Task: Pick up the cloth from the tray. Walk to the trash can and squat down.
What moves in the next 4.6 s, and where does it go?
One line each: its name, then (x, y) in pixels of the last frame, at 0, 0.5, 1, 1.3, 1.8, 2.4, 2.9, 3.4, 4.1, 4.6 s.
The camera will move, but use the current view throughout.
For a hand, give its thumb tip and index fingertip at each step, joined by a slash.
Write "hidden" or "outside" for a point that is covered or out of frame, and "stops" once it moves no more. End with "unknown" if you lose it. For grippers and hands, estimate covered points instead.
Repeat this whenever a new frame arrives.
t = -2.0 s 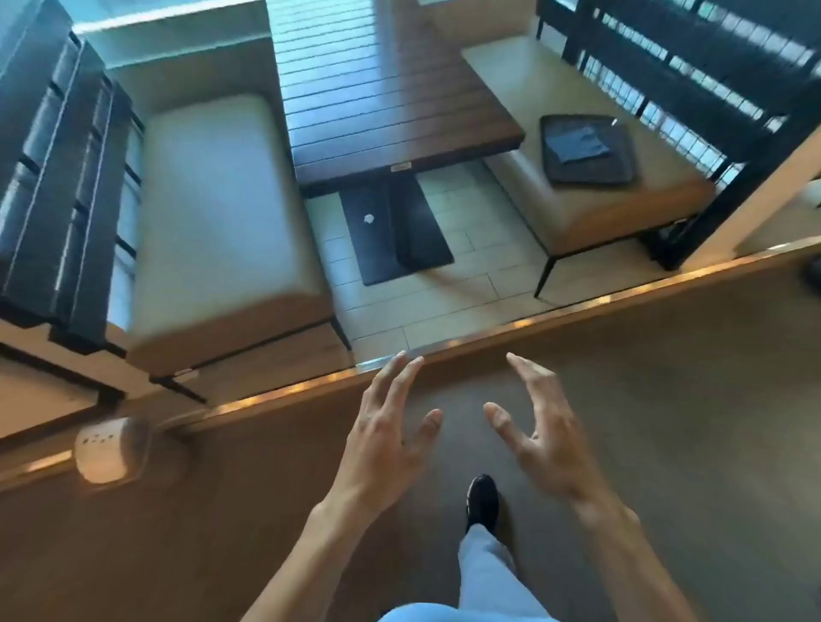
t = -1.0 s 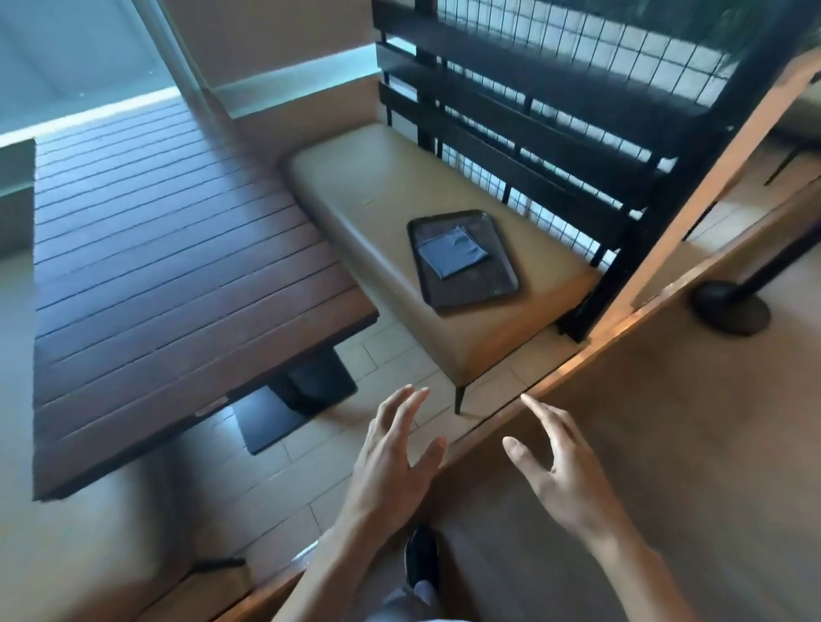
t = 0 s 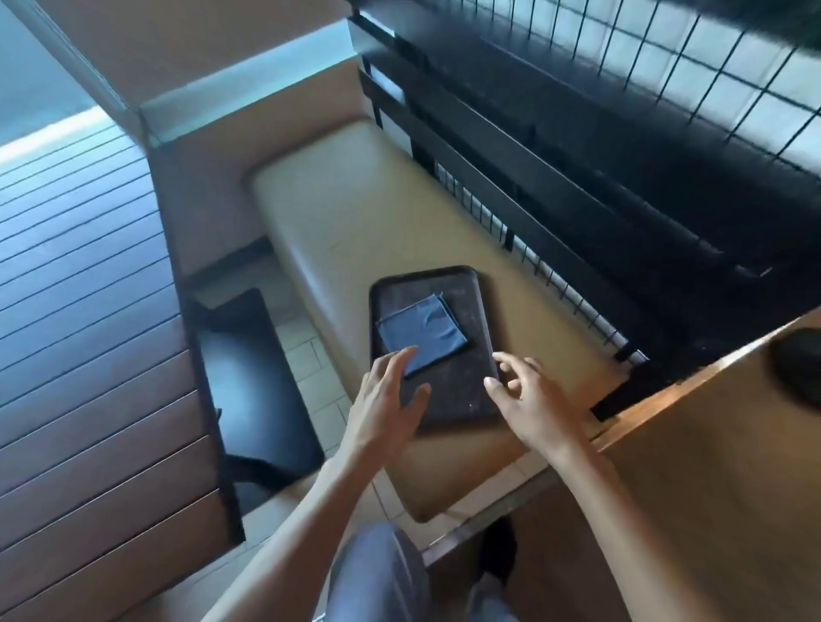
blue cloth: (422, 333) (422, 333) (423, 338) (422, 342) (433, 336) (407, 374) (261, 586) outside outside outside
left hand: (425, 383)/(412, 343) (436, 310)/(429, 285) (435, 304)/(454, 288) (430, 310)/(443, 298) (405, 315)/(407, 310) (332, 356)/(336, 349) (73, 617)/(83, 597) outside outside outside
right hand: (489, 381)/(492, 357) (466, 318)/(469, 309) (455, 334)/(467, 327) (457, 340)/(463, 337) (460, 337)/(459, 332) (447, 335)/(442, 333) (303, 479)/(284, 480) outside outside outside

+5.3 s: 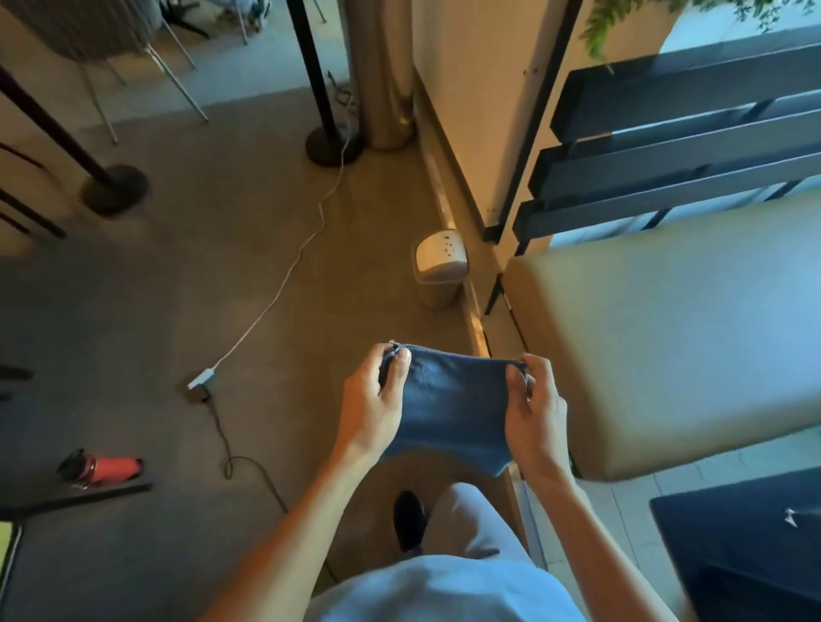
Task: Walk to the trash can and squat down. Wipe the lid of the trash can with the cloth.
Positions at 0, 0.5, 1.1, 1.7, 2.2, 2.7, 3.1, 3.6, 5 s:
blue cloth: (452, 405) (410, 253) (433, 143) (405, 136) (357, 162) (353, 116) (371, 123) (391, 191) (434, 230)
left hand: (403, 351)/(408, 360) (371, 207)/(376, 218) (413, 102)/(416, 108) (410, 98)/(408, 111) (367, 142)/(369, 142) (360, 103)/(370, 110) (354, 127)/(375, 122) (382, 196)/(394, 191) (431, 232)/(444, 232)
right hand: (513, 368)/(510, 359) (461, 230)/(457, 225) (478, 139)/(479, 137) (442, 151)/(440, 151) (386, 169)/(390, 167) (361, 122)/(371, 111) (358, 117)/(382, 116) (390, 194)/(404, 188) (460, 249)/(464, 252)

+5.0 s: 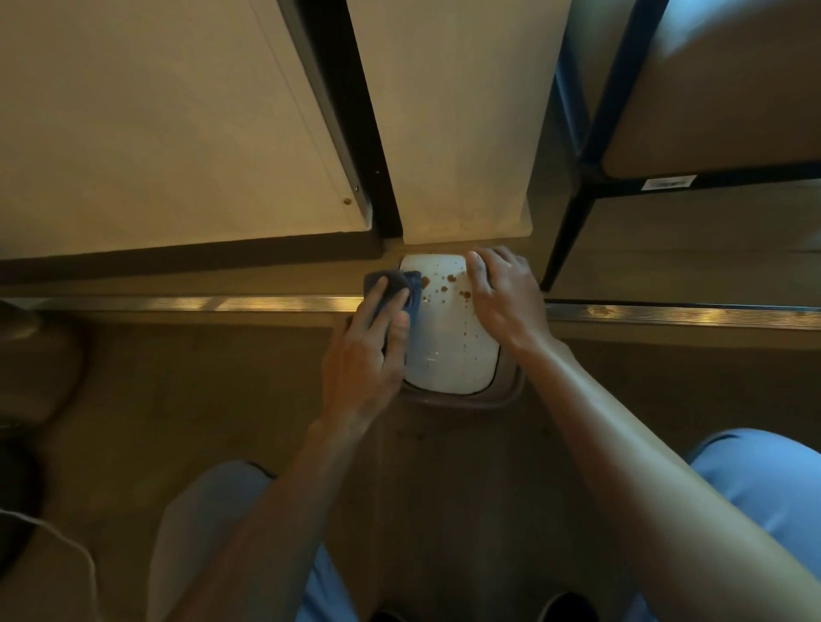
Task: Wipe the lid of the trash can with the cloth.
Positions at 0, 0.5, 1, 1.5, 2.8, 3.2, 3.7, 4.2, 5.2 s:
blue cloth: (391, 308) (405, 292) (402, 298) (400, 317) (403, 326) (399, 300) (405, 319) (403, 333) (400, 327)
left hand: (403, 315)/(402, 285) (417, 291)/(412, 257) (409, 293)/(411, 258) (418, 333)/(416, 292) (424, 249)/(433, 245) (413, 316)/(407, 277) (422, 240)/(432, 253) (405, 320)/(384, 280) (397, 288)/(393, 259)

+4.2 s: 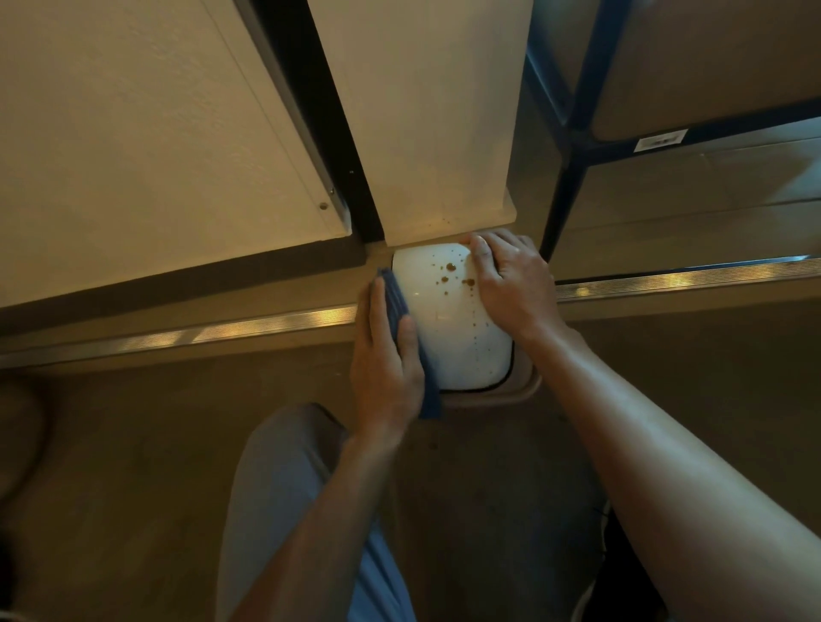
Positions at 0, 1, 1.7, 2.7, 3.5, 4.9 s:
blue cloth: (408, 333) (403, 329) (405, 348) (403, 282) (395, 289) (400, 273)
left hand: (409, 319)/(378, 280) (395, 286)/(385, 256) (405, 343)/(385, 299) (429, 241)/(443, 235) (422, 229)/(434, 243) (403, 267)/(413, 246)

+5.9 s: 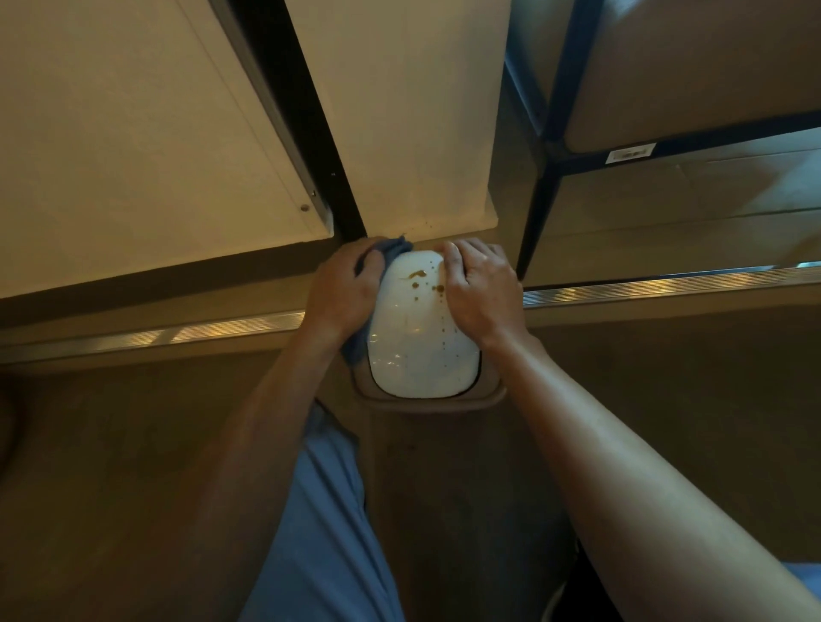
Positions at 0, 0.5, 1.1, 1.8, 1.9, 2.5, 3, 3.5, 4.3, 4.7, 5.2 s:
blue cloth: (372, 289) (373, 288) (384, 282) (378, 293) (373, 291) (385, 297) (385, 277) (394, 287) (387, 282) (374, 302) (383, 278)
left hand: (377, 250)/(393, 242) (378, 249)/(390, 241) (402, 236)/(413, 234) (383, 297)/(387, 264) (377, 261)/(384, 245) (402, 245)/(411, 235) (416, 250)/(419, 241) (410, 248)/(417, 238) (403, 245)/(410, 241) (394, 238)/(400, 259) (393, 254)/(405, 241)

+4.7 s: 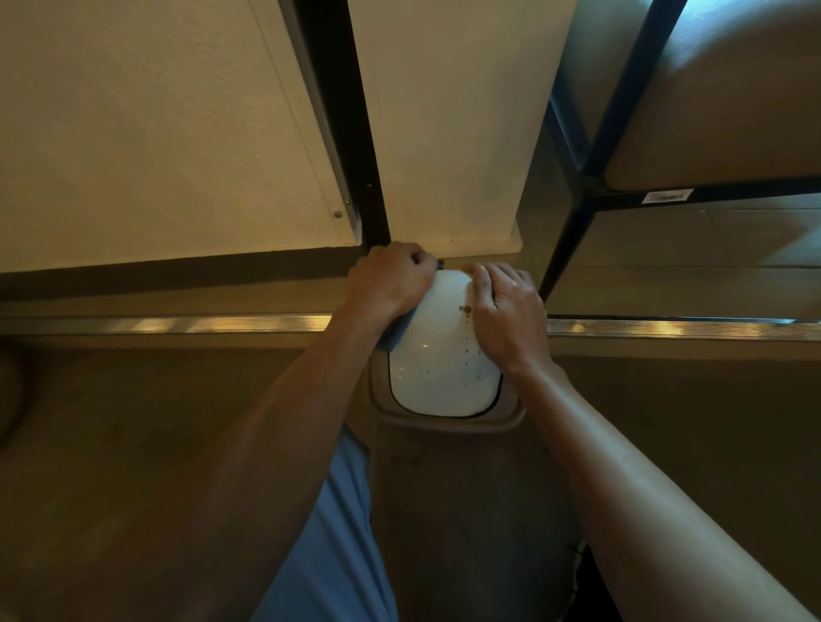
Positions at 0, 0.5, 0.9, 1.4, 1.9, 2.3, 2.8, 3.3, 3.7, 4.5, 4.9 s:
blue cloth: (400, 314) (413, 292) (410, 295) (417, 292) (420, 286) (394, 303) (412, 300) (411, 293) (409, 291) (441, 390) (452, 382)
left hand: (428, 254)/(429, 275) (426, 269)/(438, 258) (428, 274)/(443, 259) (430, 281)/(438, 261) (439, 263)/(441, 261) (392, 271)/(402, 262) (419, 314)/(418, 279) (443, 294)/(441, 269) (408, 268)/(408, 256) (438, 414)/(444, 396) (450, 404)/(458, 385)

